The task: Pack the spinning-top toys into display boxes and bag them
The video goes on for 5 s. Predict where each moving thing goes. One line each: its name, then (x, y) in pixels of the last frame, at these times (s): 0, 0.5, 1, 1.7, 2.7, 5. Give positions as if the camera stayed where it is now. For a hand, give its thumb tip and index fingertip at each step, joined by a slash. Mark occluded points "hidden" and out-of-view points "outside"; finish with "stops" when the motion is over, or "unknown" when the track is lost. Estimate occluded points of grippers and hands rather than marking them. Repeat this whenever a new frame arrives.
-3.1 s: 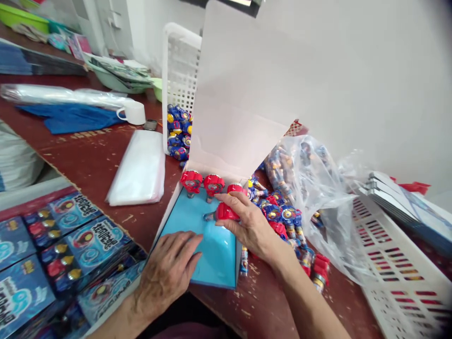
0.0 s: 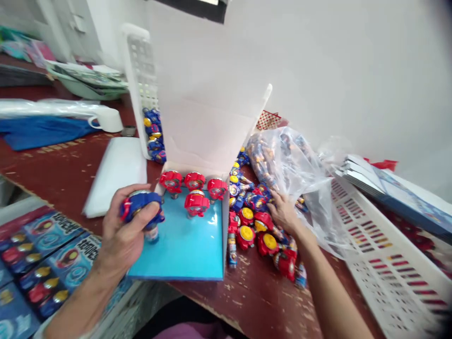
blue spinning-top toy: (143, 207) (152, 188) (150, 196) (165, 204) (165, 200) (159, 196)
blue spinning-top toy: hidden (275, 204) (282, 204) (293, 208) (223, 203) (213, 210)
red spinning-top toy: (285, 265) (285, 265) (285, 265) (285, 265) (285, 265) (272, 284)
left hand: (157, 201)/(146, 189) (168, 191)/(157, 176) (163, 201)/(154, 183) (174, 207)/(172, 192) (165, 201)/(177, 193) (282, 314)/(275, 264)
right hand: (269, 202)/(269, 190) (272, 210)/(269, 195) (274, 205)/(276, 195) (280, 209)/(291, 188) (217, 211)/(221, 186) unknown

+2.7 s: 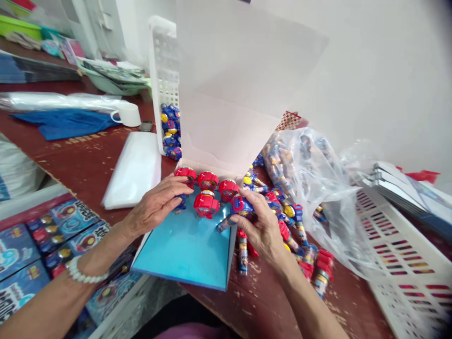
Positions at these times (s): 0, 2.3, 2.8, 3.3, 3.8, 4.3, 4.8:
blue spinning-top toy: (241, 207) (229, 213) stops
red spinning-top toy: (306, 270) (293, 302) (172, 235) (198, 239) (186, 231) (189, 232) (197, 237)
red spinning-top toy: (323, 265) hidden (309, 265) (317, 281) (312, 278) (309, 278) (309, 282)
left hand: (181, 199)/(192, 191) (305, 338)/(296, 280) (179, 238)/(183, 215) (206, 249)/(219, 237) (194, 236)/(208, 225) (199, 238)/(214, 226) (200, 244)/(214, 237)

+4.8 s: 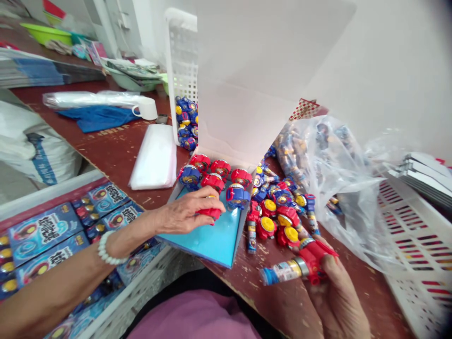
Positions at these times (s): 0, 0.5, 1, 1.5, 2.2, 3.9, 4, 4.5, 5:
red spinning-top toy: (314, 261) (221, 231) (196, 233) (202, 232) stops
blue spinning-top toy: hidden hidden hidden (286, 198) (298, 172) (181, 197) (184, 198) stops
blue spinning-top toy: hidden hidden hidden hidden hidden hidden hidden (320, 195) (294, 231)
left hand: (211, 217)/(224, 213) (178, 210)/(185, 191) (182, 221)/(191, 203) (189, 243)/(197, 215) (176, 228)/(187, 203) (182, 207)/(175, 179) (181, 204)/(183, 185) (183, 196)/(190, 188) (245, 293)/(245, 242)
right hand: (321, 251)/(313, 236) (207, 240)/(226, 210) (179, 248)/(178, 219) (282, 202)/(287, 187) (300, 176)/(317, 147) (254, 173)/(250, 161) (288, 179)/(287, 172) (313, 191)/(322, 184) (313, 245)/(303, 204)

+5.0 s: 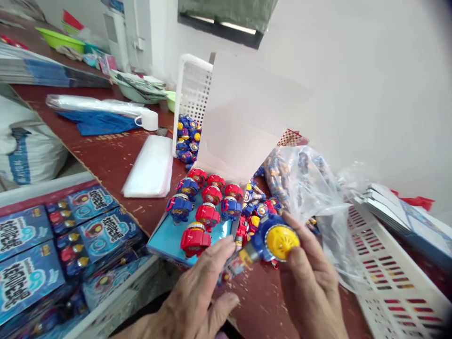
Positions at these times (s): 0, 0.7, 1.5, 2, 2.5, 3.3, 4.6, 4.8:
blue spinning-top toy: (274, 241) (287, 238) (229, 223) (239, 220) stops
blue spinning-top toy: hidden hidden hidden (268, 203) (311, 205) (181, 239) (187, 232) (183, 231)
blue spinning-top toy: hidden hidden hidden hidden hidden hidden (282, 194) (301, 190)
left hand: (231, 294)/(235, 247) (223, 298)/(226, 307) (170, 244)/(175, 221) (187, 247)/(181, 220) (183, 251)/(177, 222) (169, 255)/(162, 227) (187, 230)/(199, 218) (203, 242)/(207, 216)
right hand: (287, 252)/(282, 219) (284, 239)/(289, 217) (225, 234)/(224, 212) (261, 214)/(259, 206) (302, 204)/(317, 185) (173, 249)/(166, 229) (279, 199)/(285, 186) (289, 191)/(305, 181)

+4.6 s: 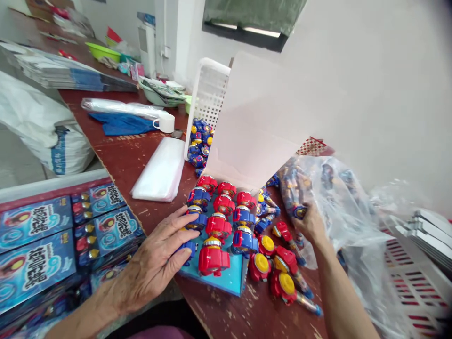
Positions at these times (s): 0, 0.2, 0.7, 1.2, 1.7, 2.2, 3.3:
blue spinning-top toy: (299, 212) (324, 213) (263, 290) (253, 288) (240, 278) stops
left hand: (185, 247)/(200, 234) (201, 267)/(208, 235) (211, 261)/(226, 253) (212, 262)/(225, 252) (201, 253)/(218, 232) (182, 133)/(192, 127) (194, 196)/(205, 170)
right hand: (295, 218)/(303, 203) (308, 212)/(330, 201) (250, 291)/(267, 266) (241, 291)/(254, 262) (257, 287)/(278, 245) (321, 149)/(279, 160) (268, 223)/(266, 199)

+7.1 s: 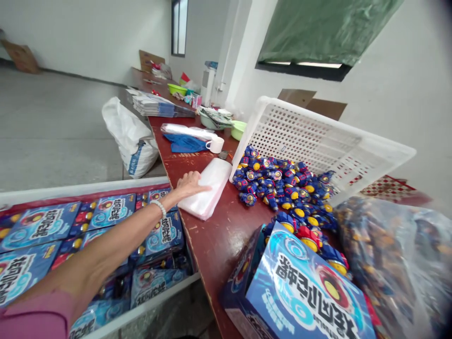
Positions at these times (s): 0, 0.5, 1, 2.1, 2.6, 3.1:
clear plastic bag: (207, 187) (207, 189) (219, 166) (328, 191) (316, 216) (322, 190)
left hand: (204, 185)/(200, 181) (206, 170)/(206, 171) (218, 122)/(212, 122) (295, 165)/(290, 176) (337, 186)/(334, 192) (287, 158)/(297, 162)

